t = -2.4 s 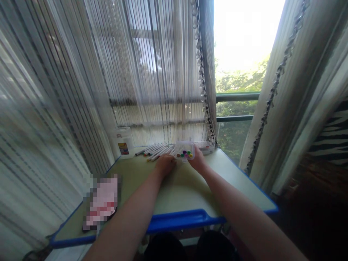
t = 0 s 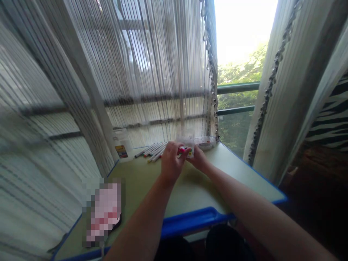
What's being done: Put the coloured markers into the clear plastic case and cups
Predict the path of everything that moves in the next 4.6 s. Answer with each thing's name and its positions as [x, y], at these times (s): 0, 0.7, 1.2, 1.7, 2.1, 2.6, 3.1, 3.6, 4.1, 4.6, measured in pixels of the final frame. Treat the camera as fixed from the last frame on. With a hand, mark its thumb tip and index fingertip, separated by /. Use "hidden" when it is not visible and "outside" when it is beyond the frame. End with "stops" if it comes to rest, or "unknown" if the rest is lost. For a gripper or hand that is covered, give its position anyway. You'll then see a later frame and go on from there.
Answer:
left hand: [189, 150]/[184, 148] [183, 150]/[186, 144] [184, 151]/[185, 148] [182, 151]/[185, 147] [181, 150]/[185, 146] [186, 152]/[187, 148] [187, 152]/[187, 148] [186, 150]/[185, 149] [166, 148]/[167, 142] [174, 161]/[174, 161]

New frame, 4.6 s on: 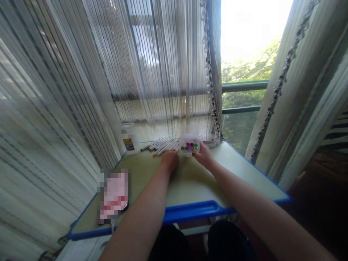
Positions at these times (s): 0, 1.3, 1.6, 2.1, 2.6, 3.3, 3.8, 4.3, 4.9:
white marker with teal cap: hidden [176, 139] [174, 137] [168, 133] [165, 129] [175, 137] [181, 140] [184, 142] [183, 142]
left hand: [177, 156]/[178, 156] [179, 139]/[174, 139] [176, 137]/[171, 137] [160, 132]/[156, 126] [163, 131]/[157, 132] [174, 137]/[169, 135] [186, 142]/[180, 141] [186, 143]/[184, 142] [183, 144]/[184, 141]

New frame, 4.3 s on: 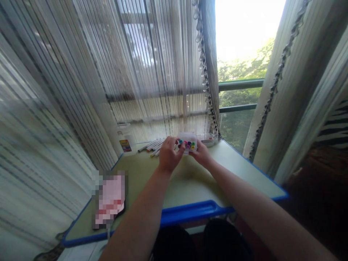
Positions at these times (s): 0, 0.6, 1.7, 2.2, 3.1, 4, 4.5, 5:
clear plastic marker case: [188, 144] [188, 144] [188, 144] [187, 144] [188, 145] [183, 149] [183, 146] [182, 149]
white marker with pink cap: [185, 144] [185, 143] [185, 142] [185, 143] [186, 143] [183, 137] [181, 134] [182, 135]
white marker with teal cap: [181, 142] [180, 142] [180, 142] [181, 143] [182, 143] [178, 138] [175, 135] hidden
white marker with dark blue cap: hidden hidden hidden hidden [170, 147] [185, 123] [198, 130] [207, 129]
left hand: [183, 143]/[181, 142] [180, 144]/[181, 141] [166, 141]/[168, 136] [174, 155]/[173, 152] [170, 151]/[169, 153] [177, 143]/[176, 137] [186, 148]/[186, 143] [188, 152]/[177, 140]
right hand: [188, 151]/[187, 142] [188, 152]/[186, 143] [188, 152]/[187, 142] [189, 152]/[187, 142] [187, 152]/[187, 143] [183, 151]/[182, 143] [195, 144]/[194, 134] [202, 132]/[203, 130]

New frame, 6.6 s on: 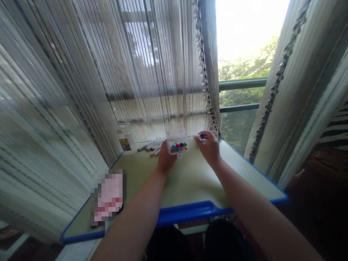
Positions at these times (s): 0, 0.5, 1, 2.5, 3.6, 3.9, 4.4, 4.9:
clear plastic marker case: hidden [181, 146] hidden [180, 145] [187, 139] [190, 136] [187, 140] [187, 139]
white marker with pink cap: hidden [180, 147] hidden [179, 146] [185, 140] [188, 136] [184, 139] [184, 139]
white marker with teal cap: hidden [176, 147] hidden [175, 146] [181, 140] [183, 135] [180, 139] [180, 139]
white marker with dark blue cap: [200, 136] [210, 132] [196, 138] [186, 139] [192, 136] [196, 134] [193, 136] [193, 136]
white marker with red cap: hidden hidden hidden hidden hidden [168, 147] [170, 149] [170, 140]
right hand: [196, 137]/[200, 136] [204, 133]/[217, 129] [190, 142]/[201, 127] [192, 148]/[191, 133] [185, 150]/[189, 137] stops

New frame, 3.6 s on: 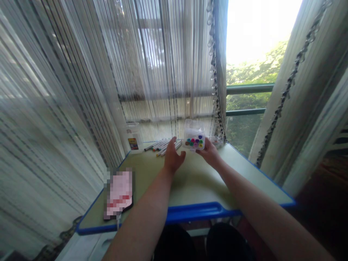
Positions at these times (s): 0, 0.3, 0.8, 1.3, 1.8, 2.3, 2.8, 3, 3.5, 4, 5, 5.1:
white marker with dark blue cap: [200, 137] [204, 135] [200, 137] [200, 137] [200, 137] [199, 138] [198, 139] [197, 140] stops
white marker with red cap: hidden [174, 147] [176, 149] [179, 140] [180, 139] [173, 138] [180, 140] [187, 144] [191, 141] stops
left hand: [182, 150]/[176, 137] [170, 154]/[174, 151] [176, 156]/[175, 156] [178, 141]/[177, 139] [180, 140]/[178, 139] [176, 138]/[170, 140] [184, 141]/[176, 141] [191, 143]/[184, 144] [191, 143]/[187, 141] [192, 143]/[189, 137] [190, 143]/[191, 141] [184, 141]/[186, 139]

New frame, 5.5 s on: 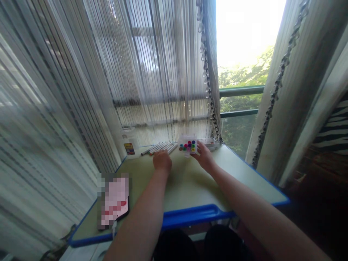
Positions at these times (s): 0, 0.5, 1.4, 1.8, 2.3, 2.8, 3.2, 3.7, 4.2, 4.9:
clear plastic marker case: [188, 145] [191, 145] [191, 146] [191, 146] [189, 146] [187, 147] [191, 146] [183, 153] [181, 155] [181, 154]
white marker with pink cap: [186, 146] [189, 143] [190, 142] [189, 143] [187, 142] [185, 145] [190, 142] [181, 145] [179, 145] hidden
white marker with teal cap: [182, 146] [185, 143] [185, 143] [185, 143] [183, 143] [180, 145] [185, 143] [177, 146] [174, 146] hidden
white marker with dark blue cap: [194, 142] [196, 141] [197, 140] [196, 140] [194, 140] [192, 142] [196, 140] [188, 141] [185, 141] hidden
white marker with red cap: [189, 143] [192, 141] [193, 141] [192, 140] [191, 141] [188, 143] [193, 141] [184, 143] [182, 143] hidden
white marker with dark red cap: [166, 149] [165, 151] [171, 148] [174, 148] [174, 148] [171, 150] [170, 151] [170, 153] [171, 155] hidden
left hand: [165, 155]/[167, 152] [167, 160]/[167, 158] [173, 150]/[172, 147] [175, 149]/[174, 148] [173, 150]/[173, 147] [172, 158]/[178, 156] [172, 162]/[177, 164] [173, 141]/[181, 143] [167, 134]/[176, 134] [174, 141]/[179, 141]
right hand: [189, 153]/[192, 141] [191, 151]/[194, 141] [192, 152]/[194, 142] [191, 151]/[194, 141] [191, 152]/[192, 142] [188, 153]/[191, 143] [191, 151]/[194, 143] [186, 156]/[186, 149] [183, 158]/[183, 151] [183, 158]/[187, 136]

